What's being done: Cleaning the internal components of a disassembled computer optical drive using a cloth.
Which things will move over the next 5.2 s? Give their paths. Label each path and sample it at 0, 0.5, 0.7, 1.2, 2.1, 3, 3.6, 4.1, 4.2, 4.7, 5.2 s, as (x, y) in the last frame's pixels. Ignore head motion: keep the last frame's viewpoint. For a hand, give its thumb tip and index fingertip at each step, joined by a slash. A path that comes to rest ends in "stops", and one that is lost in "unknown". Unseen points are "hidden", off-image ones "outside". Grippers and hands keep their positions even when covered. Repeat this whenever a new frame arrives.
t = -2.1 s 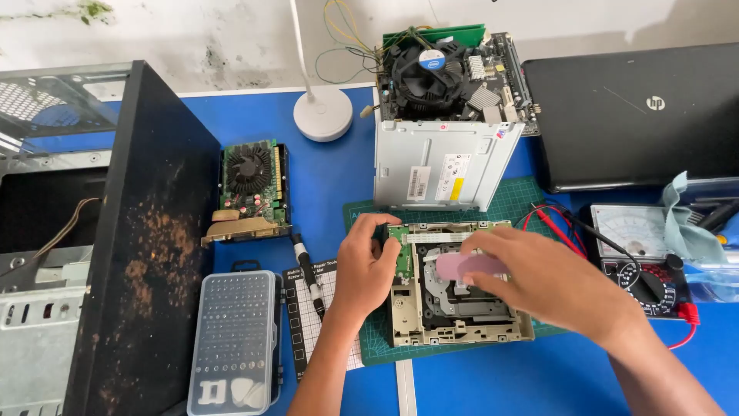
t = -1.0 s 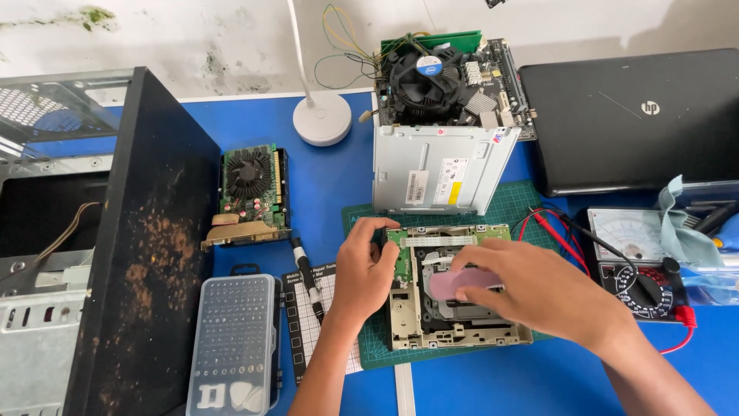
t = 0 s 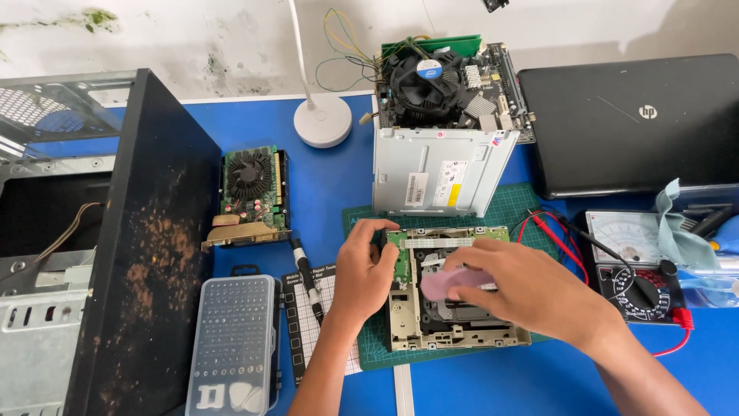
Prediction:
pink cleaning brush: (456, 281) (444, 253) (442, 243) (450, 244) (469, 241) (474, 244) (478, 245) (502, 241) (491, 247) (506, 240) (505, 235)
right hand: (454, 290)/(445, 278) (449, 274)/(437, 242) (450, 265)/(437, 232) (455, 262)/(444, 230) (472, 253)/(456, 230) (474, 255)/(454, 232) (478, 254)/(461, 232) (507, 248)/(486, 234) (491, 256)/(476, 236) (517, 250)/(498, 240) (505, 242)/(493, 234)

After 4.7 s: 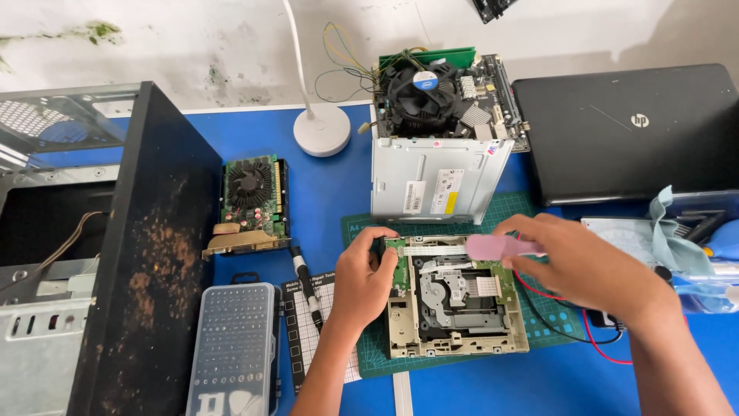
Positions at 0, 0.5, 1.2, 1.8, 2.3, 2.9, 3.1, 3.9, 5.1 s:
pink cleaning brush: (503, 247) (502, 242) (502, 245) (499, 243) (508, 242) (510, 248) (519, 244) (511, 252) (517, 256)
right hand: (513, 257)/(495, 247) (501, 249)/(490, 241) (498, 250)/(495, 248) (493, 245)/(497, 250) (502, 238)/(510, 249) (501, 244)/(509, 259) (511, 240)/(524, 253) (502, 246)/(513, 258) (501, 251)/(521, 265)

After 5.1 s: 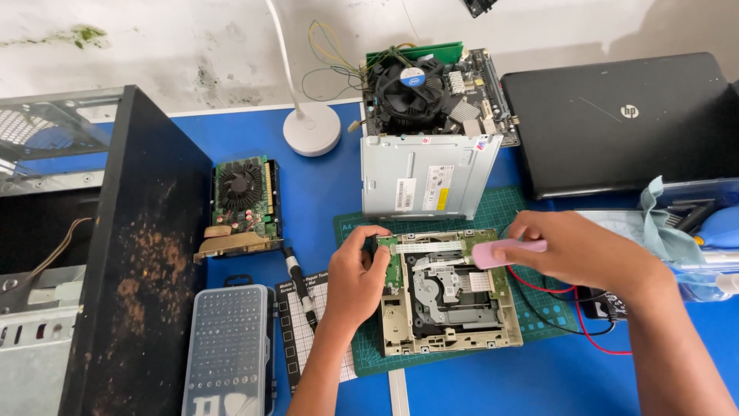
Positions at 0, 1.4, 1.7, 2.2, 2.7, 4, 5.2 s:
pink cleaning brush: (508, 251) (488, 235) (495, 236) (508, 235) (509, 248) (515, 272) (507, 237)
right hand: (492, 246)/(513, 259) (480, 230)/(498, 238) (481, 234)/(501, 236) (497, 230)/(514, 236) (495, 246)/(509, 249) (503, 275)/(524, 279) (496, 230)/(510, 240)

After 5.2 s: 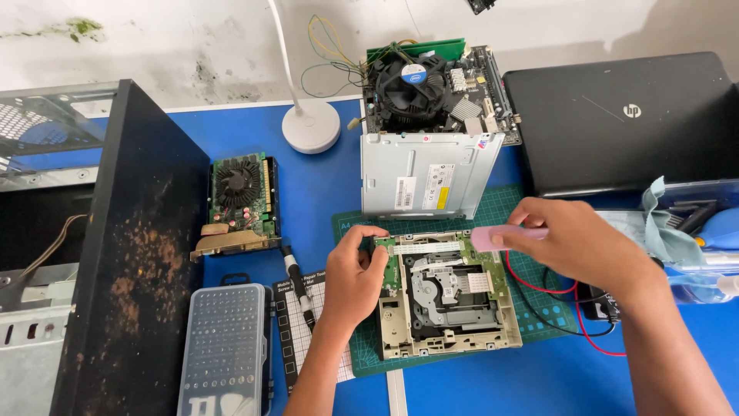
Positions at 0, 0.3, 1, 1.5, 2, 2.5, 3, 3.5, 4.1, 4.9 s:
pink cleaning brush: (507, 237) (504, 234) (494, 240) (497, 249) (499, 249) (486, 245) (469, 244) (459, 240) (451, 239) (421, 246)
left hand: (381, 247)/(389, 239) (382, 247)/(388, 239) (381, 248)/(389, 238) (381, 248)/(389, 238) (381, 248)/(389, 239) (381, 248)/(389, 239) (383, 248)/(389, 238) (384, 248)/(390, 238) (380, 249)/(389, 236) (368, 240)/(388, 233)
right hand: (496, 230)/(510, 240) (486, 228)/(505, 241) (480, 233)/(495, 247) (469, 249)/(502, 263) (482, 246)/(499, 257) (464, 243)/(491, 250) (457, 241)/(484, 248) (453, 246)/(470, 233) (453, 239)/(468, 238) (436, 257)/(430, 246)

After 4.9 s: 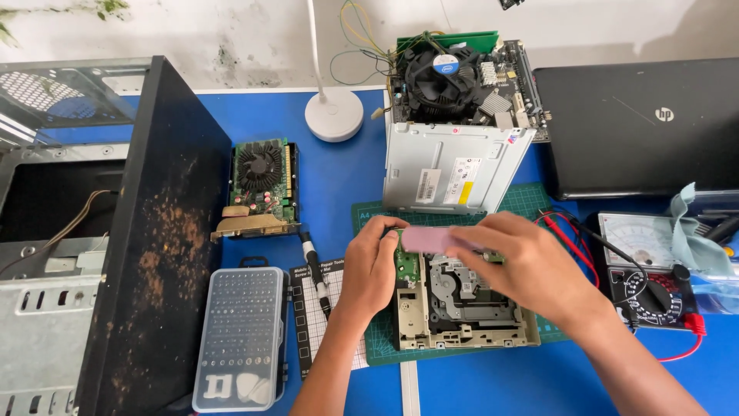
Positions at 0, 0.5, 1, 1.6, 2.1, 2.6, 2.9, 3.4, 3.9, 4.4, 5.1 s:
pink cleaning brush: (442, 240) (433, 245) (432, 259) (441, 255) (442, 257) (440, 262) (439, 259) (440, 259) (442, 254) (443, 253) (437, 258)
right hand: (457, 252)/(451, 240) (453, 257)/(439, 245) (450, 266)/(435, 256) (459, 264)/(451, 254) (457, 266)/(451, 256) (459, 269)/(449, 258) (457, 270)/(448, 260) (455, 271)/(444, 247) (455, 265)/(446, 240) (454, 263)/(443, 239) (451, 268)/(440, 247)

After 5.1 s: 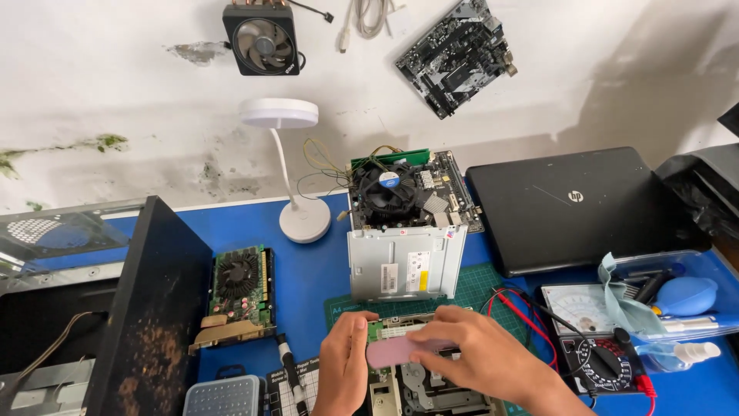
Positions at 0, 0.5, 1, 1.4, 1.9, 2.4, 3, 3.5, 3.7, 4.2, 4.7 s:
pink cleaning brush: (405, 348) (404, 345) (405, 350) (405, 342) (401, 336) (403, 329) (398, 320) (400, 325) stops
right hand: (418, 356)/(407, 335) (418, 353)/(407, 329) (421, 358)/(407, 334) (424, 353)/(409, 326) (415, 348)/(408, 321) (414, 342)/(406, 316) (398, 322)/(419, 314) (400, 326)/(419, 321) (404, 324)/(422, 314) (399, 340)/(421, 322) (400, 337)/(423, 320)

